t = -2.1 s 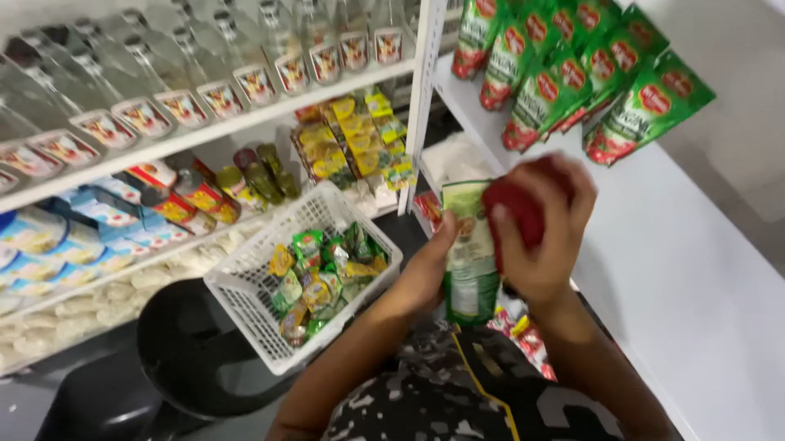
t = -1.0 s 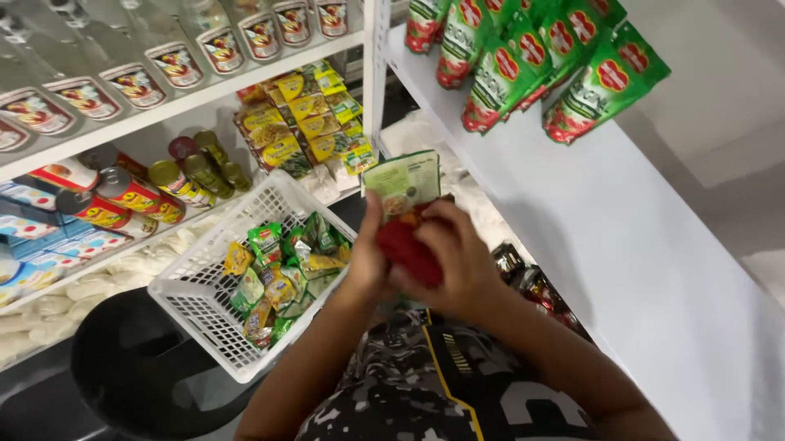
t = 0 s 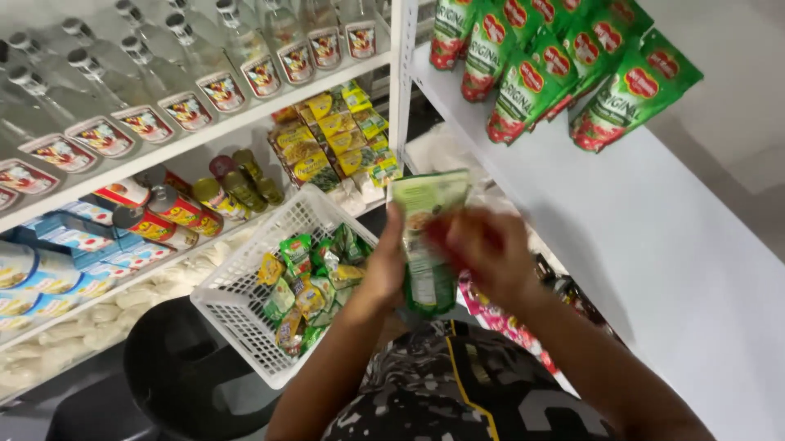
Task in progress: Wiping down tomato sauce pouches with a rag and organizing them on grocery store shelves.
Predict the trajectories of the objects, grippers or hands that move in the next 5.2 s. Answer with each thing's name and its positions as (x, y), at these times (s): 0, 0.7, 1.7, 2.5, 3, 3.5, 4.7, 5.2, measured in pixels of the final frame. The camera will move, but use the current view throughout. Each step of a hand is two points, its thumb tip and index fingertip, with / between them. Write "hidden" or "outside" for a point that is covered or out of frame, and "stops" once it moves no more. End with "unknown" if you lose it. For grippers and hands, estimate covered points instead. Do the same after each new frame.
green tomato sauce pouch: (426, 243) (424, 220) (447, 251) (441, 218) (458, 241) (482, 236) (435, 225) (447, 238)
dark red rag: (456, 239) (440, 248) (480, 223) (448, 258) (527, 255) (520, 246) (456, 257) (481, 215)
left hand: (389, 196)/(439, 204) (381, 178)/(440, 208) (420, 197)/(468, 218) (395, 180)/(457, 200) (415, 190)/(463, 205) (461, 225)/(467, 215) (409, 178)/(432, 206) (420, 179)/(461, 206)
right hand: (446, 244)/(452, 226) (425, 284)/(409, 254) (463, 236)/(469, 203) (436, 282)/(428, 253) (507, 275)/(528, 234) (500, 252)/(512, 234) (442, 282)/(437, 255) (461, 229)/(462, 197)

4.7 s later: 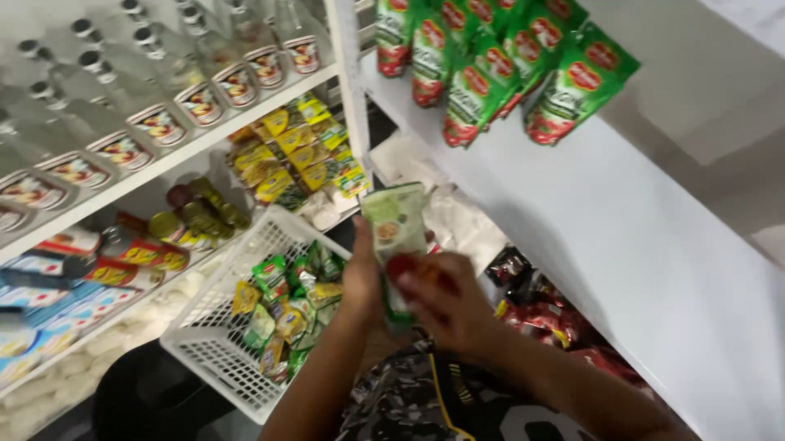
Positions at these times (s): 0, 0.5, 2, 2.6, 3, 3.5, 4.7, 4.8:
green tomato sauce pouch: (399, 245) (409, 259) (403, 242) (408, 248) (423, 263) (435, 250) (402, 252) (396, 242)
dark red rag: (421, 277) (438, 232) (434, 237) (443, 246) (460, 245) (443, 258) (444, 257) (424, 302)
left hand: (363, 202)/(396, 224) (373, 202)/(420, 224) (364, 205)/(412, 217) (368, 208)/(418, 218) (385, 223)/(434, 235) (381, 224)/(447, 207) (369, 207)/(409, 227) (356, 199)/(408, 211)
right hand: (410, 303)/(401, 277) (420, 248)/(417, 216) (420, 261)/(410, 231) (440, 265)/(432, 240) (450, 256)/(448, 230) (428, 277)/(417, 252) (428, 275)/(419, 249) (419, 326)/(402, 302)

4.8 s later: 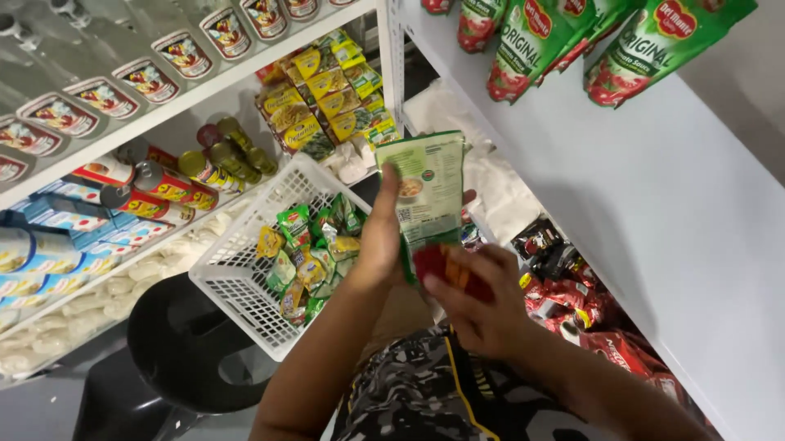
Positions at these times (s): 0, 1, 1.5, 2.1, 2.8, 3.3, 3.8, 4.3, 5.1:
green tomato sauce pouch: (427, 206) (441, 203) (444, 218) (447, 219) (440, 202) (456, 211) (477, 204) (466, 234) (485, 205)
dark red rag: (451, 272) (448, 267) (459, 224) (470, 265) (460, 260) (487, 250) (480, 232) (508, 206) (480, 238)
left hand: (387, 155)/(442, 172) (420, 176)/(456, 180) (401, 178)/(456, 191) (401, 162)/(470, 188) (398, 157)/(446, 160) (423, 164)/(475, 179) (464, 194)/(493, 208) (446, 196)/(479, 210) (463, 192)/(492, 202)
right hand: (444, 296)/(428, 270) (448, 298)/(425, 276) (457, 261)/(429, 246) (461, 287)/(444, 275) (452, 289)/(435, 268) (482, 275)/(477, 248) (471, 246)/(480, 222) (502, 219)/(512, 194) (457, 262)/(466, 240)

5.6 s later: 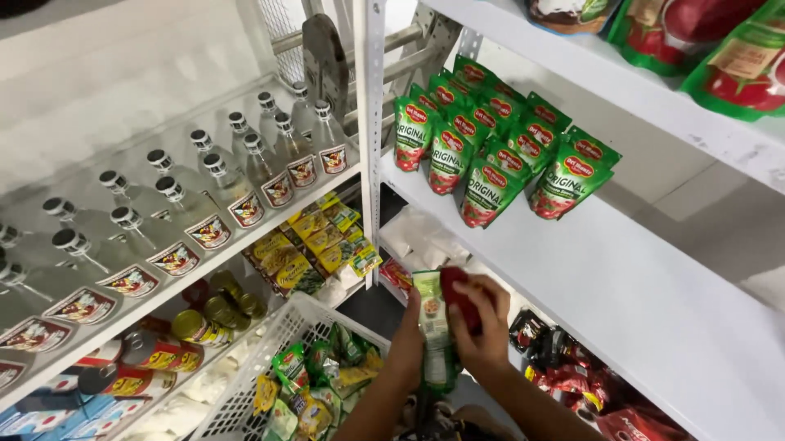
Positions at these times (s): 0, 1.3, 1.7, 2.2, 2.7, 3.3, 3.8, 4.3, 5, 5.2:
green tomato sauce pouch: (435, 331) (423, 319) (450, 330) (458, 320) (458, 320) (475, 349) (467, 352) (408, 346) (418, 314) (429, 305)
dark red rag: (460, 298) (443, 318) (481, 307) (476, 297) (479, 331) (496, 404) (508, 387) (427, 311) (434, 310) (441, 326)
left hand: (408, 296)/(446, 301) (390, 294)/(428, 291) (409, 302)/(453, 307) (442, 292)/(480, 303) (438, 297)/(466, 314) (459, 316)/(458, 286) (452, 336)/(433, 292) (394, 304)/(406, 295) (432, 356)/(421, 295) (411, 294)/(433, 303)
right hand: (452, 310)/(456, 287) (437, 336)/(433, 315) (469, 316)/(481, 291) (472, 310)/(476, 288) (478, 347)/(482, 319) (481, 362)/(466, 360) (479, 397)/(460, 382) (421, 328)/(424, 295) (418, 315)/(417, 294) (434, 341)/(430, 313)

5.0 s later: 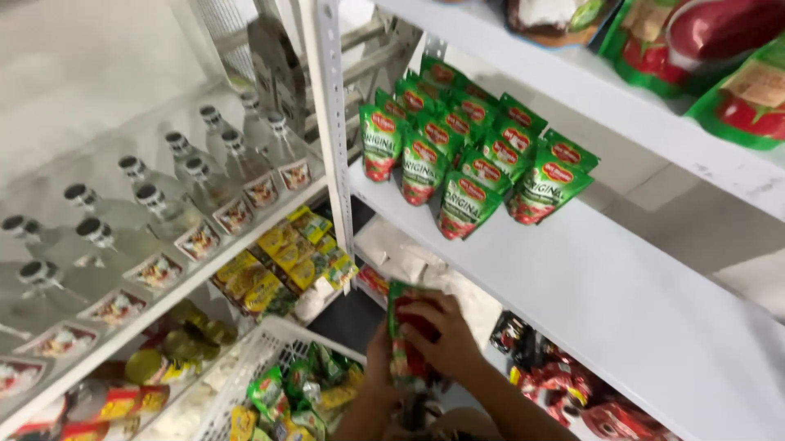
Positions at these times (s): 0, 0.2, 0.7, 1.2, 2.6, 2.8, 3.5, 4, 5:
green tomato sauce pouch: (405, 333) (416, 319) (435, 299) (452, 331) (467, 293) (486, 312) (497, 301) (474, 305) (488, 327)
dark red rag: (421, 328) (428, 344) (441, 322) (475, 296) (484, 330) (534, 280) (499, 351) (506, 309) (523, 357)
left hand: (422, 377)/(406, 312) (397, 309)/(419, 317) (401, 289)/(424, 298) (432, 307)/(460, 317) (417, 271)/(477, 279) (446, 287)/(495, 297) (448, 277)/(506, 290) (435, 288)/(478, 286) (456, 316)/(476, 316)
right hand: (404, 334)/(401, 312) (422, 360)/(416, 332) (439, 335)/(426, 311) (462, 306)/(455, 291) (479, 356)/(464, 341) (522, 309)/(520, 289) (508, 402)/(479, 371) (503, 334)/(489, 320) (522, 381)/(511, 361)

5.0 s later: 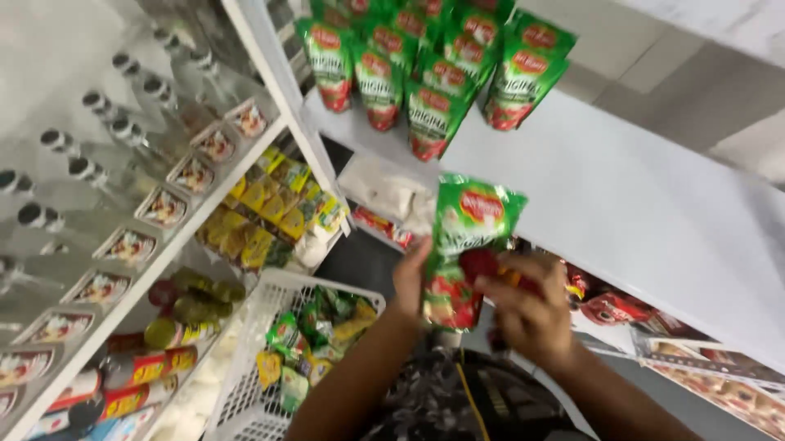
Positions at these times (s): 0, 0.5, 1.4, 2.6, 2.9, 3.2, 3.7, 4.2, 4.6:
green tomato sauce pouch: (464, 250) (408, 223) (355, 233) (409, 259) (427, 255) (441, 254) (497, 182) (504, 133) (507, 116)
dark red rag: (497, 274) (487, 299) (437, 322) (444, 357) (498, 321) (481, 301) (512, 222) (519, 190) (512, 175)
left hand: (429, 244)/(449, 241) (382, 215)/(410, 198) (357, 274)/(360, 246) (402, 289)/(402, 258) (417, 279)/(421, 234) (423, 270)/(431, 236) (458, 188)/(460, 167) (482, 176)/(464, 137) (481, 150)/(466, 121)
right hand: (499, 298)/(483, 281) (466, 323)/(460, 318) (439, 285)/(436, 273) (446, 332)/(441, 313) (511, 296)/(505, 275) (494, 265)/(488, 251) (518, 198)/(529, 177) (511, 161)/(526, 158) (510, 155)/(521, 142)

